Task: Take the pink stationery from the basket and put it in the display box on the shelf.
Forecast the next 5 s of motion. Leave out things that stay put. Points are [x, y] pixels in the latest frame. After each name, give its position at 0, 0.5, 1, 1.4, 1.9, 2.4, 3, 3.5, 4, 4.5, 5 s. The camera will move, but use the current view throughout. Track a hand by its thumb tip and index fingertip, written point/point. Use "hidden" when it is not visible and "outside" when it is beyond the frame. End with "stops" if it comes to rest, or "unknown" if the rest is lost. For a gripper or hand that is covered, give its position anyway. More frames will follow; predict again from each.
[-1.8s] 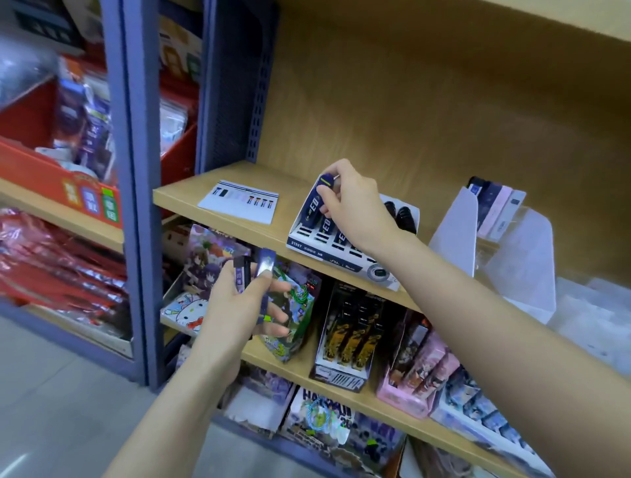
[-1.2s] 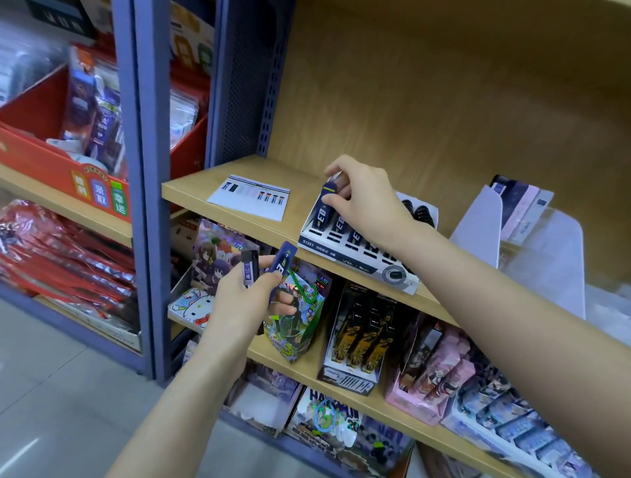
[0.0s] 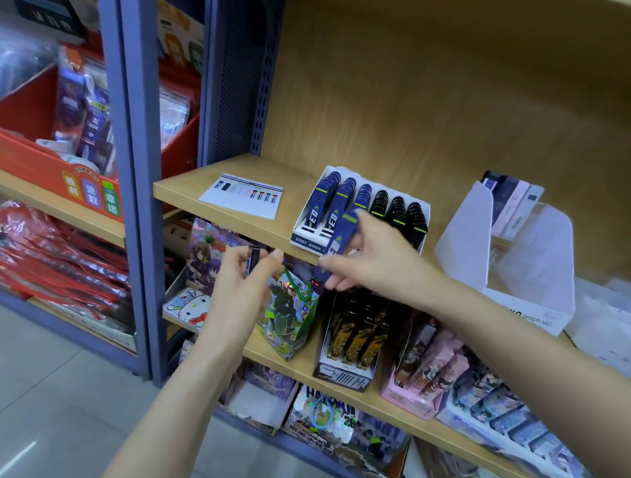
navy blue pencil lead case: [338, 242] [342, 203] [336, 214] [334, 215] [335, 213] [335, 213] [335, 213] [335, 213] [335, 213] [335, 213] hidden
blue-and-white striped lead case with black cap: [253, 263] [257, 269] [270, 279] [271, 270] [311, 272] [428, 318] [536, 175] [482, 207] [477, 205] [477, 205] hidden
left hand: [276, 248]/[268, 254] [269, 265]/[271, 275] [259, 263]/[266, 271] [261, 259]/[269, 261] [328, 283]/[327, 262] [426, 327]/[425, 325] [489, 217]/[476, 204] [504, 233]/[490, 223] [438, 380]/[425, 375] outside outside
right hand: [318, 256]/[326, 236] [339, 189]/[340, 189] [328, 199]/[339, 191] [330, 188]/[330, 191] [337, 248]/[328, 263] [461, 308]/[460, 307] [581, 162]/[571, 158] [502, 188]/[502, 176] [552, 291]/[535, 287] outside outside

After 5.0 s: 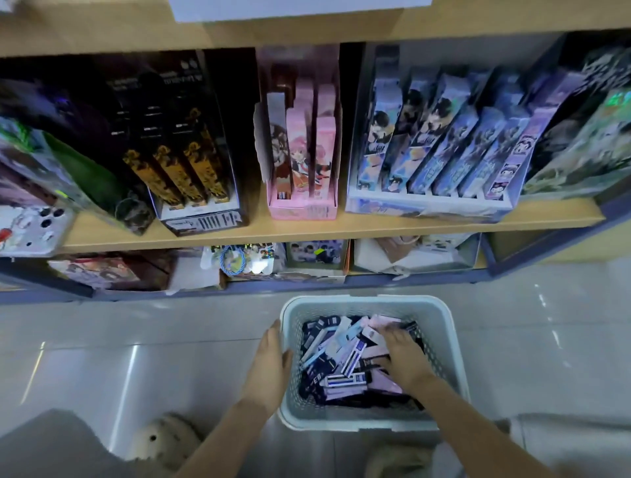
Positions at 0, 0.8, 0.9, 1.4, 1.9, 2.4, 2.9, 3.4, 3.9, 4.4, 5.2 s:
white pencil lead case: hidden [382, 326] [367, 326] [262, 331] [252, 339] [280, 343] [274, 347] [275, 357] [279, 364] [290, 360] [292, 358]
blue-and-white striped lead case with black cap: hidden hidden [332, 340] [269, 323] [258, 330] hidden hidden hidden hidden hidden hidden
navy blue pencil lead case: hidden hidden hidden hidden [316, 380] [312, 343] [295, 364] [294, 376] [298, 384] [316, 386] [311, 375]
blue-and-white striped lead case with black cap: hidden hidden hidden hidden hidden hidden [341, 380] [341, 380] [352, 391] [322, 371] [311, 400]
left hand: [287, 350]/[278, 320] [339, 359]/[340, 344] [339, 352]/[336, 345] [273, 326]/[281, 338] [261, 336]/[267, 340] [292, 340]/[296, 337] [287, 348]/[292, 341] [290, 357]/[294, 350] [295, 364]/[300, 365] [303, 357]/[312, 353] [306, 370]/[319, 369]
right hand: [377, 357]/[377, 320] [387, 336]/[380, 331] [374, 333]/[368, 331] [323, 370]/[314, 355] [314, 384]/[313, 362] [308, 353]/[305, 342] [345, 358]/[340, 356] [365, 403]/[366, 389] [374, 399]/[360, 392] [332, 372]/[331, 373] [369, 371]/[375, 348]

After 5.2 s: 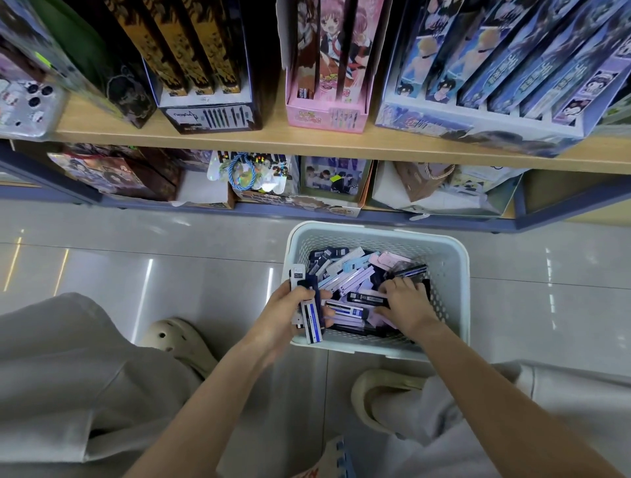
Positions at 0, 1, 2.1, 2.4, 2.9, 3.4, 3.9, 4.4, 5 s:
white pencil lead case: [297, 280] [275, 278] hidden hidden hidden hidden hidden hidden hidden
navy blue pencil lead case: [314, 298] [305, 309] outside hidden hidden hidden hidden hidden hidden
blue-and-white striped lead case with black cap: [312, 319] [288, 287] outside hidden hidden hidden hidden outside hidden
blue-and-white striped lead case with black cap: [368, 299] [341, 274] [72, 71] hidden hidden hidden hidden hidden hidden
pink pencil lead case: hidden [356, 273] outside hidden hidden hidden hidden hidden hidden
left hand: [310, 293]/[323, 294] [313, 276]/[309, 286] outside/[30, 25] unknown
right hand: [371, 304]/[380, 283] [345, 288]/[355, 291] unknown

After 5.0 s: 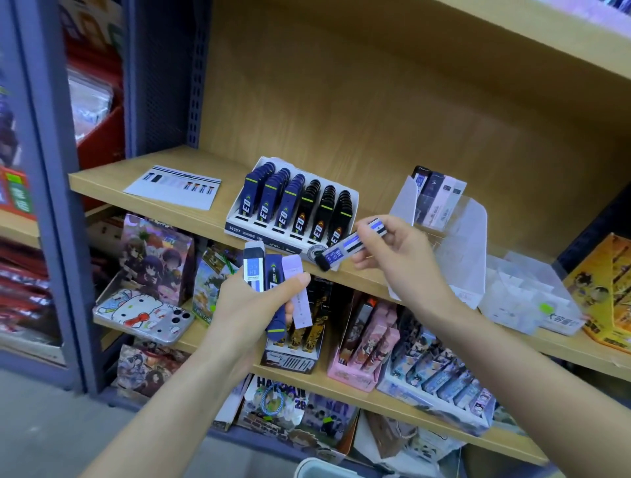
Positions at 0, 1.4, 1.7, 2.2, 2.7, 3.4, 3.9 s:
navy blue pencil lead case: [275, 296] [308, 280] [310, 281] [334, 308] [342, 318] [356, 308] [360, 313]
blue-and-white striped lead case with black cap: [253, 271] [287, 259] [290, 261] [322, 274] [333, 285] [343, 288] [345, 291]
blue-and-white striped lead case with black cap: [350, 244] [419, 185] stops
lavender pencil lead case: [298, 292] [331, 280] [332, 280] [440, 246] [482, 193] [460, 209] [461, 208]
left hand: [303, 275]/[294, 285] [329, 257]/[327, 265] [332, 257]/[327, 267] [350, 261]/[350, 289] [359, 278]/[358, 298] [366, 288]/[371, 297] [375, 289]/[375, 300]
right hand: [358, 221]/[349, 226] [436, 164]/[432, 156] [353, 264]/[349, 272] [430, 250]/[453, 226] [494, 181]/[497, 174] [469, 196]/[478, 174] [377, 278]/[371, 264]

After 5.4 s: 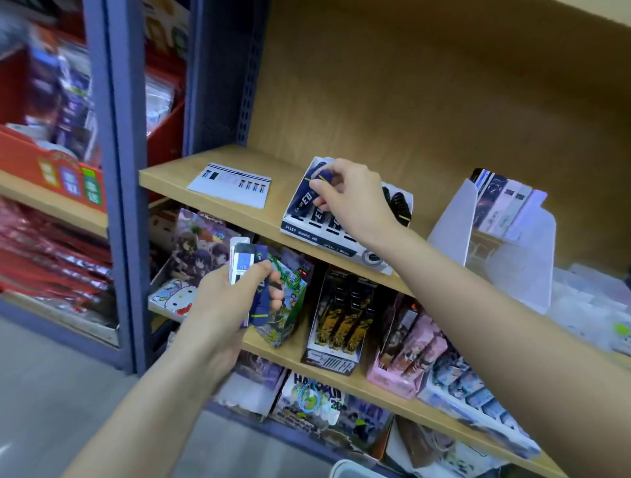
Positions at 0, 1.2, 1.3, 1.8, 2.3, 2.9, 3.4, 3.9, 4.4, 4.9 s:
blue-and-white striped lead case with black cap: hidden hidden hidden [271, 306] [277, 291] [277, 287] [285, 277] [342, 295] [527, 187] [485, 190]
blue-and-white striped lead case with black cap: [243, 264] [228, 261] [234, 262] [253, 267] [245, 266] [249, 264] [251, 262] [300, 276] [376, 280] [381, 272]
navy blue pencil lead case: [260, 288] [256, 273] [262, 273] [336, 219] [343, 204] [326, 203] [322, 207] stops
left hand: [270, 260]/[279, 274] [260, 255]/[269, 258] [266, 254]/[277, 264] [280, 262]/[288, 270] [273, 255]/[286, 262] [275, 248]/[285, 265] [286, 251]/[284, 264] [325, 266]/[311, 280] [396, 276]/[398, 290] [402, 263]/[406, 282]
right hand: [317, 179]/[316, 187] [283, 255]/[283, 280] [271, 282]/[273, 294] [354, 231]/[355, 229] [352, 186]/[347, 187] [336, 180]/[330, 181] [325, 182]/[322, 183] [343, 257]/[343, 260] [557, 175]/[556, 171] [501, 174]/[492, 168]

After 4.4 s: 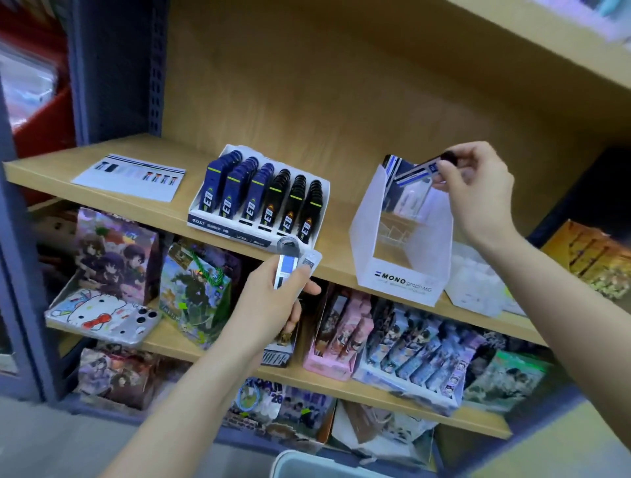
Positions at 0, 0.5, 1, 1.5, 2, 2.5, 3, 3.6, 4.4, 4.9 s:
white pencil lead case: [307, 265] [315, 257] [319, 259] [312, 256] [320, 291] [459, 175] [420, 194] [426, 196] stops
blue-and-white striped lead case with black cap: [424, 169] [395, 175] [386, 181] stops
blue-and-white striped lead case with black cap: [286, 269] [292, 261] [297, 258] [271, 271] [285, 258] [348, 239] [367, 235] [382, 261] [426, 160] [394, 177]
left hand: [305, 263]/[309, 276] [313, 250]/[318, 268] [316, 254]/[324, 257] [287, 250]/[300, 251] [306, 262]/[321, 251] [352, 240]/[359, 243] [374, 232]/[382, 235] [389, 261]/[393, 261] [385, 194]/[374, 183] [385, 197]/[373, 188]
right hand: [446, 158]/[446, 154] [406, 159]/[399, 154] [398, 154]/[388, 151] [324, 252]/[334, 248] [312, 291]/[312, 281] [478, 165]/[469, 163] [431, 181]/[428, 169] [418, 241]/[411, 240] [441, 147]/[437, 142] [402, 154]/[407, 147]

